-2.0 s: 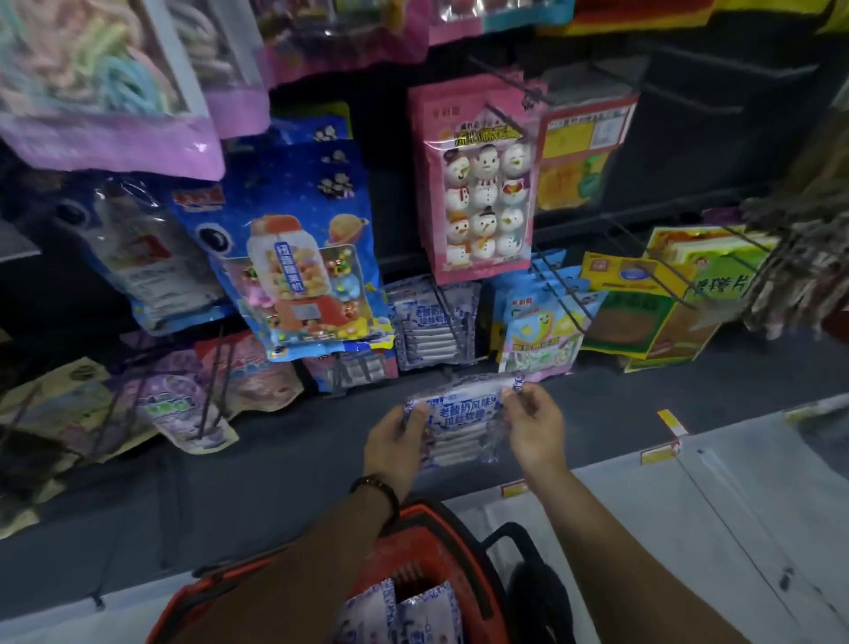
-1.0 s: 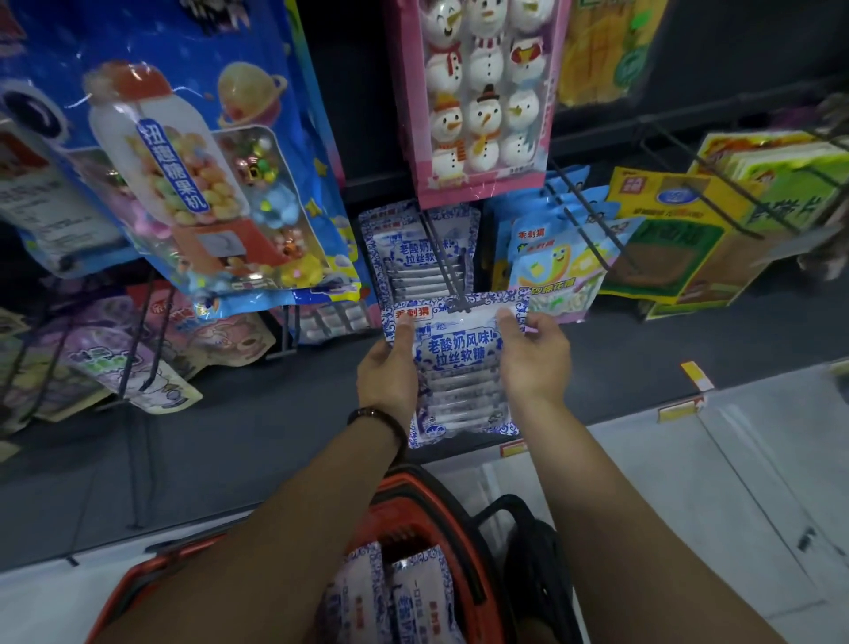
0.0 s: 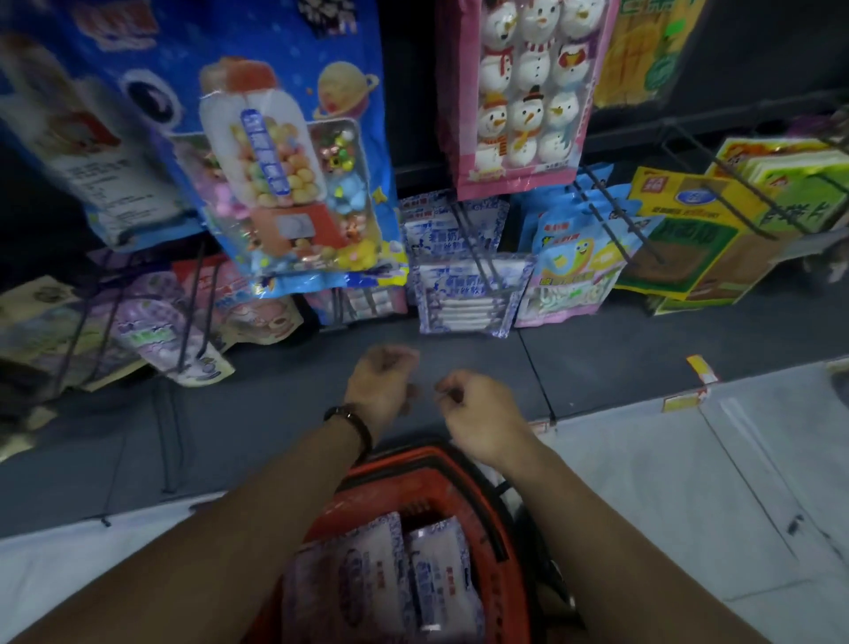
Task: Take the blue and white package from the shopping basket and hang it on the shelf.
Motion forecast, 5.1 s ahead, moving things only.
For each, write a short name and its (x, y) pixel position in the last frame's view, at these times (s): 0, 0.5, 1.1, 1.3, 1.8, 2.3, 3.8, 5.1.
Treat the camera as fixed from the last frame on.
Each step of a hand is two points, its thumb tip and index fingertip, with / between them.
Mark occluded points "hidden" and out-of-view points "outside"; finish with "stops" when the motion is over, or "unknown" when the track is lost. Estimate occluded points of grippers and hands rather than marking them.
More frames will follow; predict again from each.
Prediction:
blue and white candy package: (348, 587) (313, 618) (309, 607) (307, 610) outside outside (479, 354) (471, 304)
left hand: (413, 357)/(413, 361) (246, 623)/(254, 618) (257, 620)/(270, 607) (254, 621)/(259, 612) outside/(219, 600) outside/(189, 606) (425, 368)/(438, 356) (435, 256)/(403, 282)
right hand: (442, 396)/(436, 395) (380, 569)/(393, 575) (350, 622)/(368, 614) (344, 608)/(345, 614) (316, 615)/(307, 590) (310, 621)/(315, 574) (534, 343)/(534, 351) (482, 321)/(493, 303)

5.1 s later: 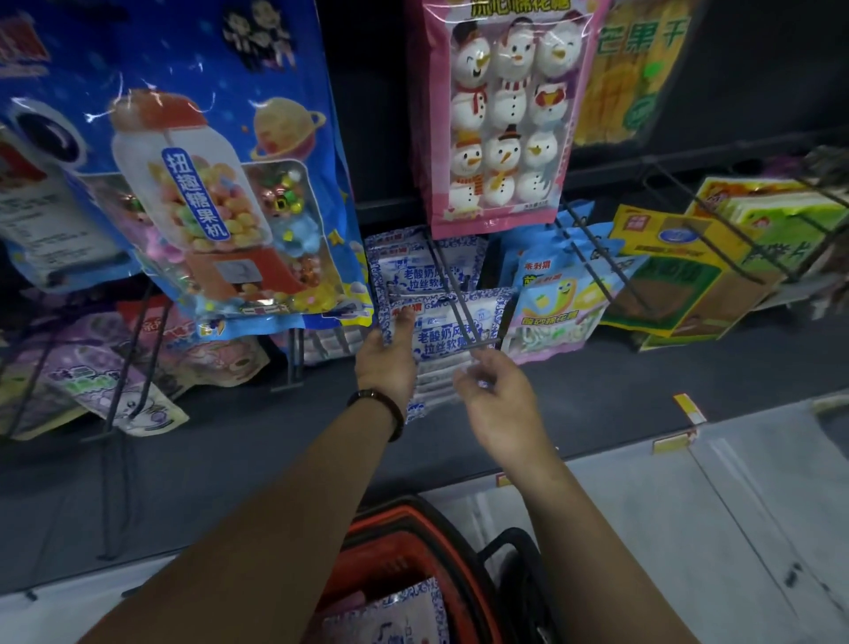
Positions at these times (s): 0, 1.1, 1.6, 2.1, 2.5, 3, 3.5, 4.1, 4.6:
blue and white candy package: (391, 620) outside outside outside (339, 589) (340, 554) (285, 541) (380, 517) (449, 404)
left hand: (406, 300)/(375, 324) outside outside outside outside outside outside outside (393, 446)/(379, 454)
right hand: (458, 370)/(471, 349) outside/(388, 633) outside/(379, 622) outside outside outside outside (384, 614)/(393, 554) (483, 412)/(518, 444)

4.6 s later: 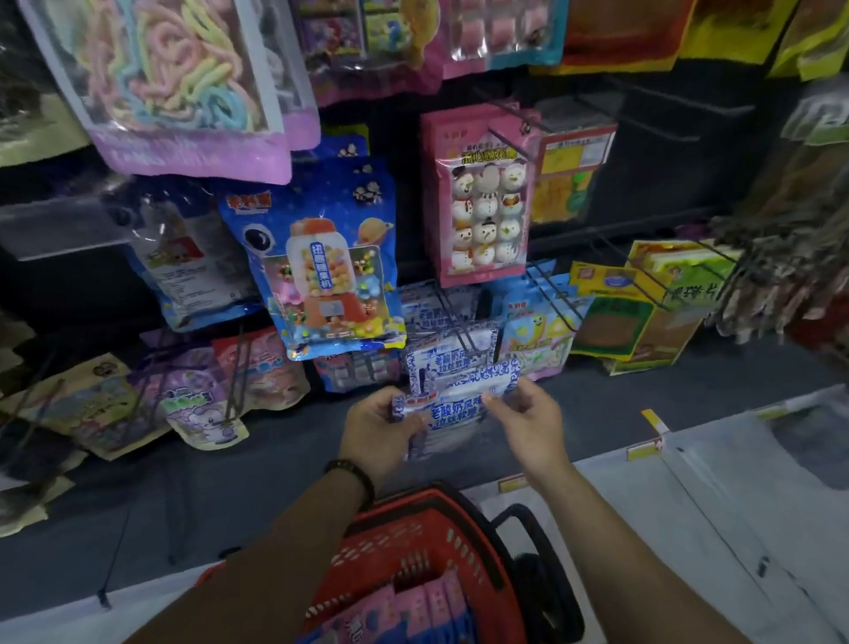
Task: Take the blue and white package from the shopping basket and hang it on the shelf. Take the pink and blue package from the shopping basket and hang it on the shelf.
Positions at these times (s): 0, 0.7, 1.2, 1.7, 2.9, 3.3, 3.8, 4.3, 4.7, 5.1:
blue and white candy package: (456, 412) (464, 385) (454, 376) stops
pink and blue candy package: (356, 624) (356, 624) (356, 624) (356, 624) outside outside (319, 617) (308, 561) (309, 588) (335, 519)
left hand: (424, 418)/(416, 420) (444, 366)/(445, 370) (430, 357)/(409, 362) (364, 539)/(366, 537) (262, 594)/(285, 581) outside/(275, 578) outside/(238, 635) outside/(210, 638) (213, 628)/(236, 597) (251, 554)/(264, 549)
right hand: (481, 395)/(505, 414) (487, 372)/(504, 348) (459, 393)/(466, 373) (399, 490)/(399, 494) outside outside (327, 623)/(329, 592) (307, 611)/(300, 605) (341, 573)/(365, 532) (372, 488)/(362, 477)

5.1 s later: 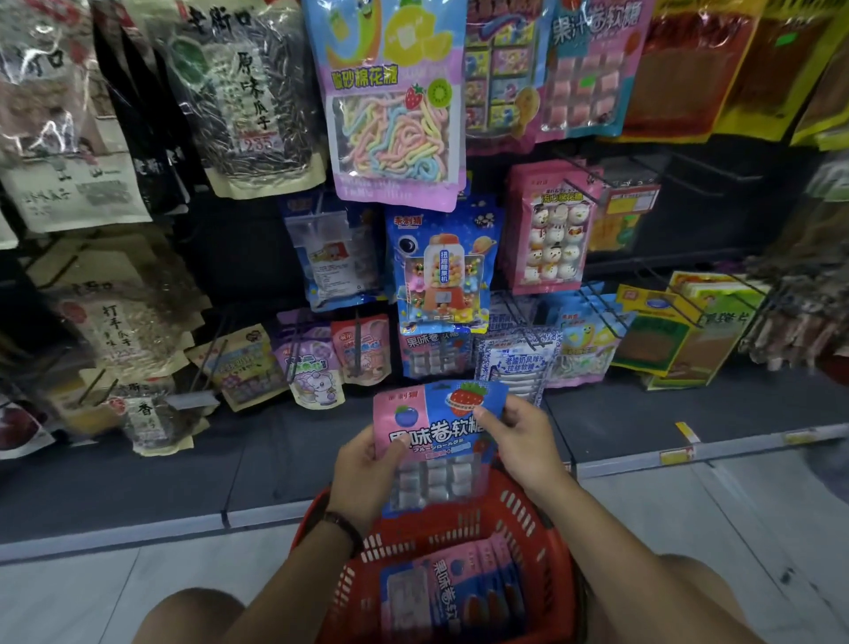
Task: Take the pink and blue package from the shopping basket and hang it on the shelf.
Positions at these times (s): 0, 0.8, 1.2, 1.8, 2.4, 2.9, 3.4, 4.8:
pink and blue candy package: (438, 445) (445, 397) (445, 389) (441, 371) (439, 360) stops
pink and blue candy package: (435, 594) (435, 594) (435, 594) (435, 594) (435, 594) (439, 597) (424, 601) (420, 482)
left hand: (403, 439)/(410, 439) (419, 376)/(429, 383) (418, 365)/(429, 373) (417, 350)/(422, 358) (404, 490)/(406, 489) (396, 566)/(399, 568) (403, 543)/(403, 542) (385, 486)/(343, 468)
right hand: (479, 411)/(474, 402) (472, 362)/(469, 373) (467, 350)/(467, 370) (453, 393)/(452, 395) (438, 482)/(444, 487) (470, 593)/(479, 593) (438, 593)/(446, 597) (442, 459)/(439, 453)

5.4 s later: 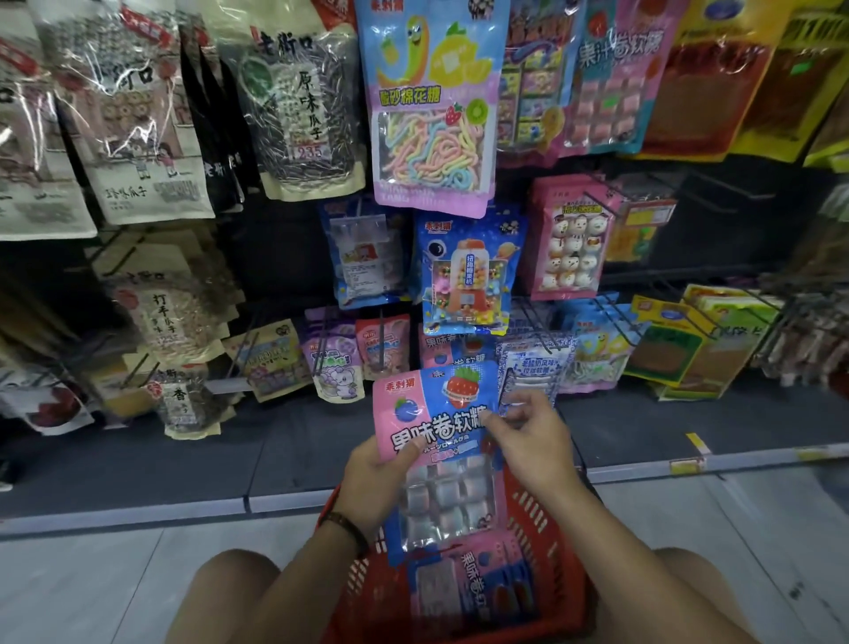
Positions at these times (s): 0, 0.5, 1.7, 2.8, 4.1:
pink and blue candy package: (439, 458) (458, 419) (462, 382) (458, 371) (457, 363)
left hand: (418, 440)/(421, 432) (426, 404)/(429, 411) (436, 360)/(440, 363) (440, 373)/(432, 387) (432, 512)/(431, 517)
right hand: (482, 409)/(498, 401) (499, 395)/(498, 408) (489, 355)/(490, 364) (474, 430)/(476, 434) (472, 584)/(478, 588)

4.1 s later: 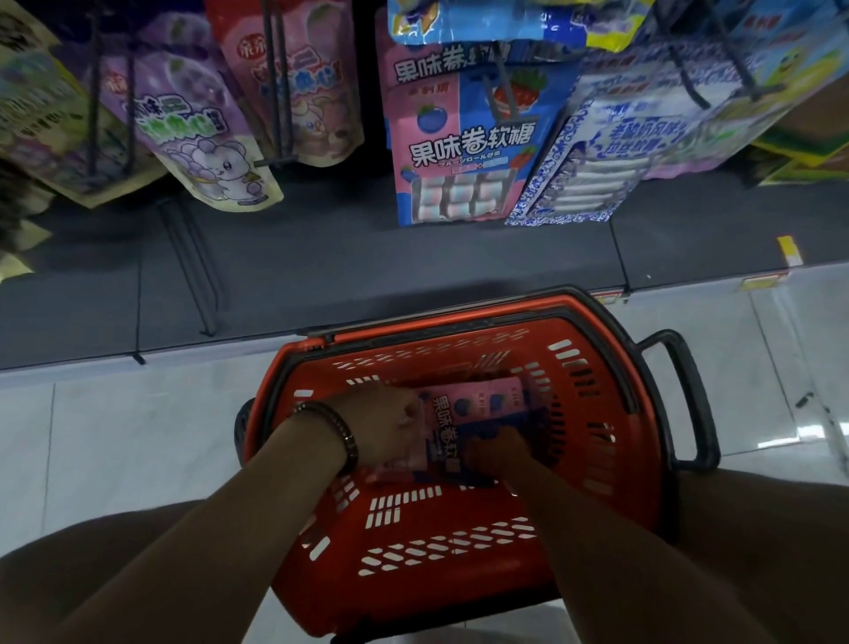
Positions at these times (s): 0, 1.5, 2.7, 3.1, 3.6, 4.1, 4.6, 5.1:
pink and blue candy package: (444, 433) (542, 442) (502, 227) (488, 194) (485, 173) (480, 155) stops
pink and blue candy package: (504, 423) (504, 423) (504, 423) (504, 423) (504, 423) (504, 423) (504, 423) (470, 427)
left hand: (423, 421)/(419, 414) outside/(610, 603) (461, 223)/(469, 216) (447, 149)/(446, 145) (431, 126)/(416, 131) (427, 93)/(410, 115) (431, 265)/(429, 270) (436, 422)/(425, 411)
right hand: (468, 443)/(474, 440) outside/(600, 576) (610, 187)/(587, 190) (568, 145)/(566, 184) (569, 125)/(564, 164) (534, 161)/(550, 150) (490, 320)/(500, 330) (482, 427)/(505, 407)

